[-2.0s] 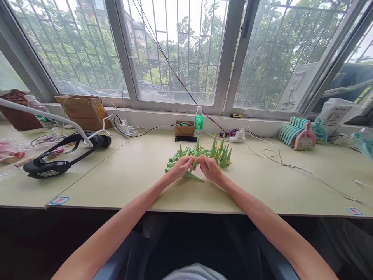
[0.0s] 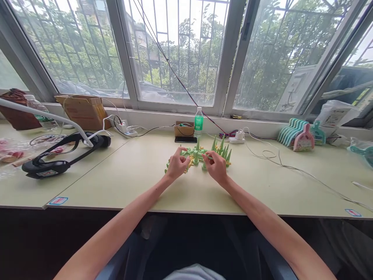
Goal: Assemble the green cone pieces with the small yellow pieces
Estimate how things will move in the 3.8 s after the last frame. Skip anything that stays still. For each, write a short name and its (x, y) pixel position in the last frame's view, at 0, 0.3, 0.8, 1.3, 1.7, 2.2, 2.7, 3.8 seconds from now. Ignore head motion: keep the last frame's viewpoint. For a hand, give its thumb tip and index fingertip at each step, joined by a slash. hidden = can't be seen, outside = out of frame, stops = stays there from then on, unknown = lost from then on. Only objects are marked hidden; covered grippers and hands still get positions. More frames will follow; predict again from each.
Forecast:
green cone piece: (184, 156) (185, 158) (192, 165) (192, 173) stops
green cone piece: (206, 160) (205, 163) (204, 170) (205, 169) (205, 166) (205, 166) hidden hidden
left hand: (189, 158)/(188, 152) (189, 161)/(190, 154) (194, 169)/(198, 163) (191, 161)/(194, 161) (188, 160)/(189, 160) (188, 166)/(189, 167) (188, 166)/(191, 168) (192, 159)/(190, 162)
right hand: (203, 156)/(205, 157) (202, 157)/(204, 157) (206, 157)/(206, 158) (205, 157)/(204, 156) (207, 156)/(206, 156) (208, 155)/(208, 155) (197, 167)/(196, 168) (196, 169)/(194, 167)

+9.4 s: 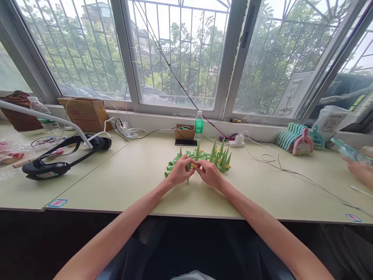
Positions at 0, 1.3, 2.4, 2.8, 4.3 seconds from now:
right hand: (197, 168)/(194, 167) (196, 166)/(197, 170) (197, 167)/(198, 173) (197, 168)/(198, 172) (196, 167)/(202, 175)

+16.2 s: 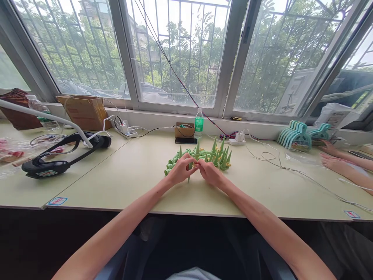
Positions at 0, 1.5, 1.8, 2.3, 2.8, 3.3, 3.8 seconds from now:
left hand: (198, 167)/(197, 166) (197, 167)/(197, 164) (197, 167)/(198, 164) (197, 168)/(198, 164) (197, 162)/(196, 161) (193, 157)/(195, 158) (195, 159)/(196, 160)

